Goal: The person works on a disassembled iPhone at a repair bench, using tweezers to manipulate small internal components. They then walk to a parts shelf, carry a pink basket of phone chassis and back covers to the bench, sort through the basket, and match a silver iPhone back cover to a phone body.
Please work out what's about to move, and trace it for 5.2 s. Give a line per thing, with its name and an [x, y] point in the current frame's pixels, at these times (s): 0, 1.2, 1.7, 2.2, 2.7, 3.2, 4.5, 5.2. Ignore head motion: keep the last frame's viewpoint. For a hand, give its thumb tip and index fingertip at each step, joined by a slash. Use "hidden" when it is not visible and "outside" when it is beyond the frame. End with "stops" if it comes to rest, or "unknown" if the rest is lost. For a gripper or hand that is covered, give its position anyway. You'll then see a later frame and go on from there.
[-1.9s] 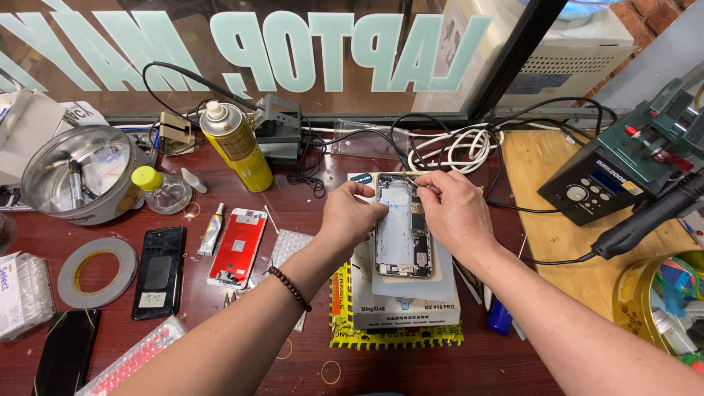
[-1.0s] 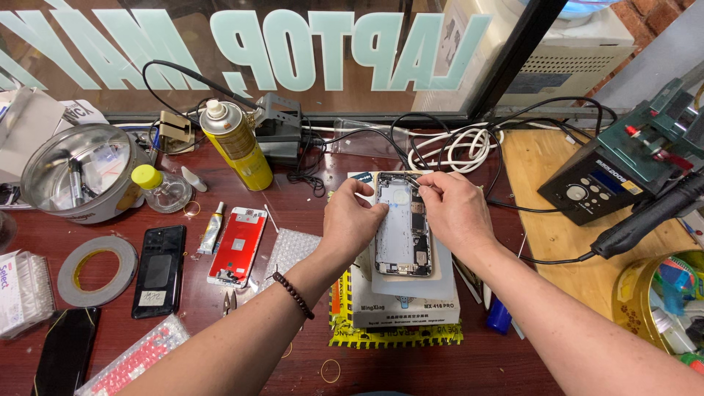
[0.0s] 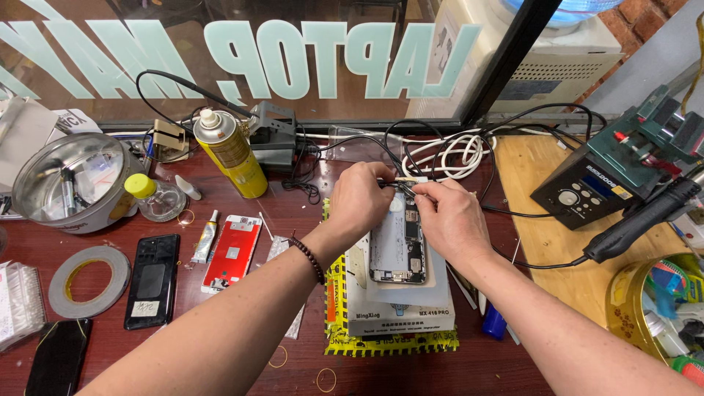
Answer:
metal tweezers: [416, 194] [415, 219] [446, 211] [450, 204] [454, 190] [464, 192] [457, 197] [458, 189]
left hand: [389, 191]/[390, 177] [396, 214]/[398, 209] [393, 212]/[396, 206] [401, 212]/[401, 196] [415, 198]/[414, 189] [432, 203]/[430, 202] [421, 209]/[421, 195] [419, 193]/[419, 191]
right hand: [419, 197]/[416, 191] [420, 227]/[420, 222] [437, 211]/[440, 212] [433, 215]/[438, 218] [435, 201]/[439, 205] [445, 205]/[449, 208] [440, 209]/[446, 215] [439, 201]/[444, 209]

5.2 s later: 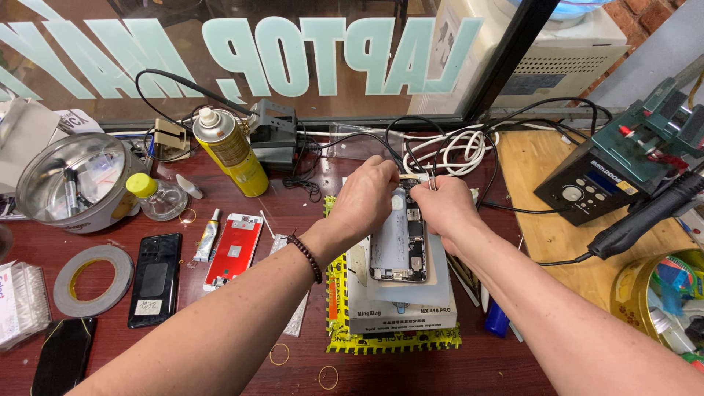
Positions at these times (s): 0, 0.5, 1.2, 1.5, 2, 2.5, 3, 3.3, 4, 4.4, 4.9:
open silver iPhone chassis: [398, 231] [398, 231] [398, 231] [398, 231] [398, 231] [398, 231] [398, 231] [398, 231] [302, 263] [270, 274] [340, 267]
black iPhone logic board: [415, 216] [415, 216] [415, 216] [415, 216] [415, 216] [415, 216] [369, 217] [365, 215] [316, 247] [279, 258] [352, 250]
metal tweezers: [431, 179] [418, 201] [375, 174] [371, 161] [397, 152] [367, 175] [352, 187] [348, 186] [323, 227] [285, 222] [353, 215]
left hand: [391, 184]/[391, 182] [367, 211]/[370, 185] [330, 185]/[327, 176] [328, 173]/[327, 164] [348, 166]/[349, 153] [354, 182]/[355, 169] [342, 196]/[344, 180] [341, 193]/[341, 179] [285, 225]/[289, 208] [252, 237]/[259, 218] [326, 224]/[327, 212]
right hand: [413, 192]/[417, 200] [400, 211]/[404, 217] [355, 179]/[362, 186] [354, 164]/[362, 170] [384, 149]/[391, 155] [370, 183]/[373, 176] [359, 196]/[363, 190] [352, 194]/[357, 188] [322, 233]/[332, 227] [275, 237]/[279, 221] [346, 224]/[351, 219]

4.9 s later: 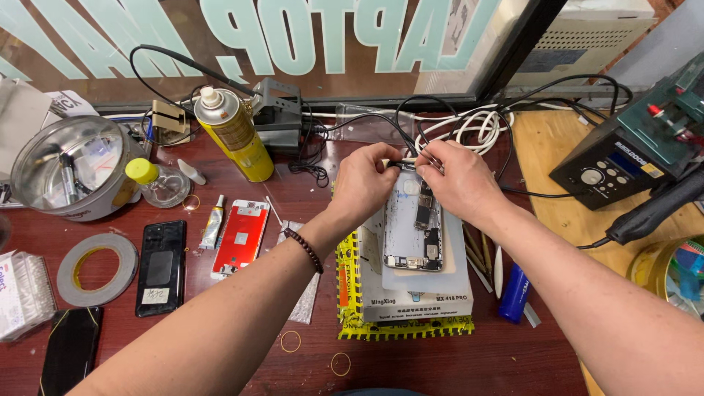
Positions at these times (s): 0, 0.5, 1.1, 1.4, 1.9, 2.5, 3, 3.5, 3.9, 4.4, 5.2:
black iPhone logic board: [426, 199] [431, 204] [421, 206] [421, 206] [423, 204] [414, 198] [408, 198] [413, 197] [414, 200] [409, 199] [402, 197]
metal tweezers: [428, 157] [426, 156] [424, 156] [441, 157] [457, 159] [435, 156] [428, 156] [435, 156] [438, 158] [441, 159] [426, 156]
left hand: [395, 170]/[395, 157] [400, 174]/[397, 170] [391, 176]/[389, 174] [390, 178]/[388, 177] [395, 173]/[395, 173] [391, 184]/[379, 169] [388, 175]/[381, 172] [385, 175]/[380, 180] [377, 174]/[377, 176] [392, 183]/[388, 171] [412, 198]/[392, 188]
right hand: [420, 168]/[424, 164] [421, 169]/[425, 167] [414, 168]/[420, 167] [424, 165]/[427, 168] [437, 160]/[437, 169] [412, 167]/[417, 168] [406, 167]/[412, 168] [412, 167]/[417, 170] [415, 170]/[419, 172] [420, 174]/[420, 170] [407, 172]/[404, 162]

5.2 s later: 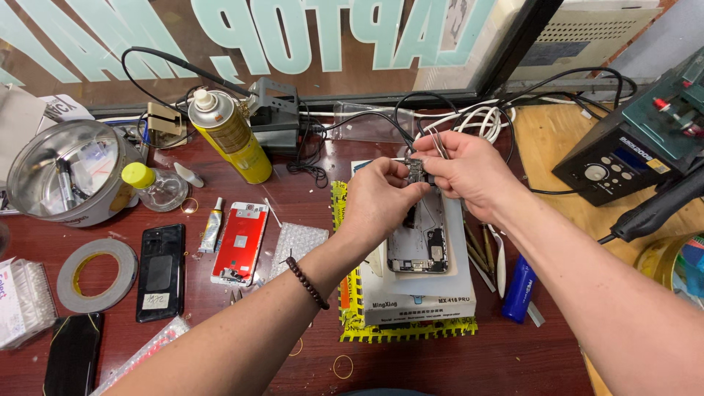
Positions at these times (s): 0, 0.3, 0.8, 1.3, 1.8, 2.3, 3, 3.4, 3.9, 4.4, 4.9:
open silver iPhone chassis: [417, 218] [417, 218] [417, 218] [417, 218] [417, 218] [417, 218] [417, 218] [418, 223] [419, 227] [419, 234] [419, 234]
black iPhone logic board: [415, 187] [413, 185] [413, 184] [413, 180] [415, 181] [412, 182] [447, 195] [447, 197] [453, 193] [422, 196] [414, 198]
metal tweezers: [439, 144] [434, 142] [433, 140] [425, 133] [426, 137] [445, 151] [480, 183] [481, 184] [489, 187] [458, 191] [449, 208]
left hand: [426, 187]/[404, 179] [423, 185]/[406, 179] [423, 183]/[403, 178] [421, 182]/[406, 177] [421, 181]/[408, 177] [425, 184]/[408, 176] [409, 208]/[403, 212] [398, 181]/[391, 185] [395, 182]/[386, 176] [418, 194]/[415, 193] [409, 195]/[409, 191]
right hand: [420, 161]/[416, 151] [420, 160]/[413, 152] [419, 160]/[414, 148] [409, 144]/[405, 140] [406, 142]/[404, 141] [433, 161]/[426, 160] [459, 193]/[464, 190] [460, 194]/[463, 192] [469, 191]/[472, 187] [443, 203]/[438, 197] [431, 232]/[432, 221]

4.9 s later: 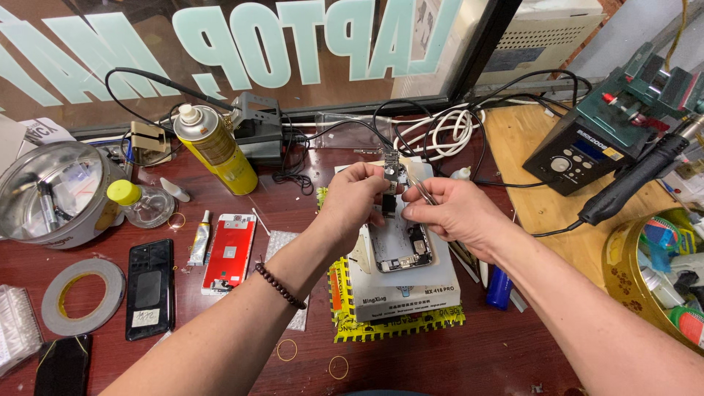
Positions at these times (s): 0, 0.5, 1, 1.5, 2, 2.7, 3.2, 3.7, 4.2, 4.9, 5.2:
black iPhone logic board: [391, 184] [388, 189] [395, 185] [409, 191] [408, 187] [399, 188] [399, 189] [398, 188] [396, 186] [393, 190] [391, 190]
metal tweezers: [422, 190] [432, 200] [434, 189] [439, 167] [434, 169] [429, 173] [427, 173] [426, 172] [427, 166] [419, 179] [418, 182]
left hand: [387, 182]/[386, 179] [395, 192]/[392, 187] [405, 189]/[403, 187] [408, 189]/[419, 186] [404, 189]/[416, 180] [407, 195]/[403, 185] [406, 194]/[404, 183] [404, 193]/[405, 183] [402, 192]/[402, 183] [397, 191]/[403, 186] [396, 194]/[403, 186]
right hand: [408, 212]/[409, 204] [419, 217]/[415, 208] [419, 200]/[416, 194] [418, 177]/[417, 171] [414, 180]/[413, 173] [411, 184]/[410, 183] [410, 186]/[411, 185] [407, 182]/[409, 183] [410, 174]/[411, 178] [410, 181]/[408, 174] [410, 183]/[407, 174]

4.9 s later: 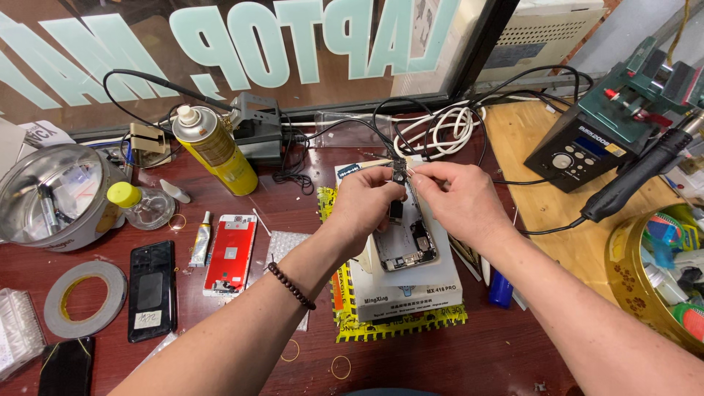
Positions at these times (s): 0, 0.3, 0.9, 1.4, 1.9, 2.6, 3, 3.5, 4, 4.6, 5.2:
open silver iPhone chassis: [400, 216] [400, 216] [400, 216] [400, 216] [400, 216] [400, 216] [400, 216] [400, 216] [397, 216] [395, 217] [449, 193]
black iPhone logic board: [398, 188] [396, 189] [399, 191] [396, 189] [397, 188] [403, 190] [405, 192] [372, 179] [345, 181] [344, 190] [395, 231]
metal tweezers: [425, 177] [424, 180] [422, 181] [419, 183] [423, 180] [437, 169] [444, 173] [466, 163] [432, 192] [420, 190] [509, 190]
left hand: [402, 190]/[408, 185] [401, 192]/[408, 184] [405, 192]/[412, 183] [399, 192]/[407, 188] [401, 188]/[407, 185] [406, 198]/[415, 186] [410, 201]/[415, 191] [377, 178]/[379, 175] [346, 180]/[345, 178] [343, 190]/[340, 185] [395, 238]/[389, 229]
right hand: [416, 180]/[413, 172] [415, 181]/[412, 172] [415, 181]/[414, 174] [416, 185]/[414, 176] [417, 178]/[418, 172] [418, 172]/[423, 159] [420, 180]/[423, 162] [441, 175]/[448, 158] [415, 204]/[428, 205] [416, 205]/[421, 201] [481, 198]/[482, 193]

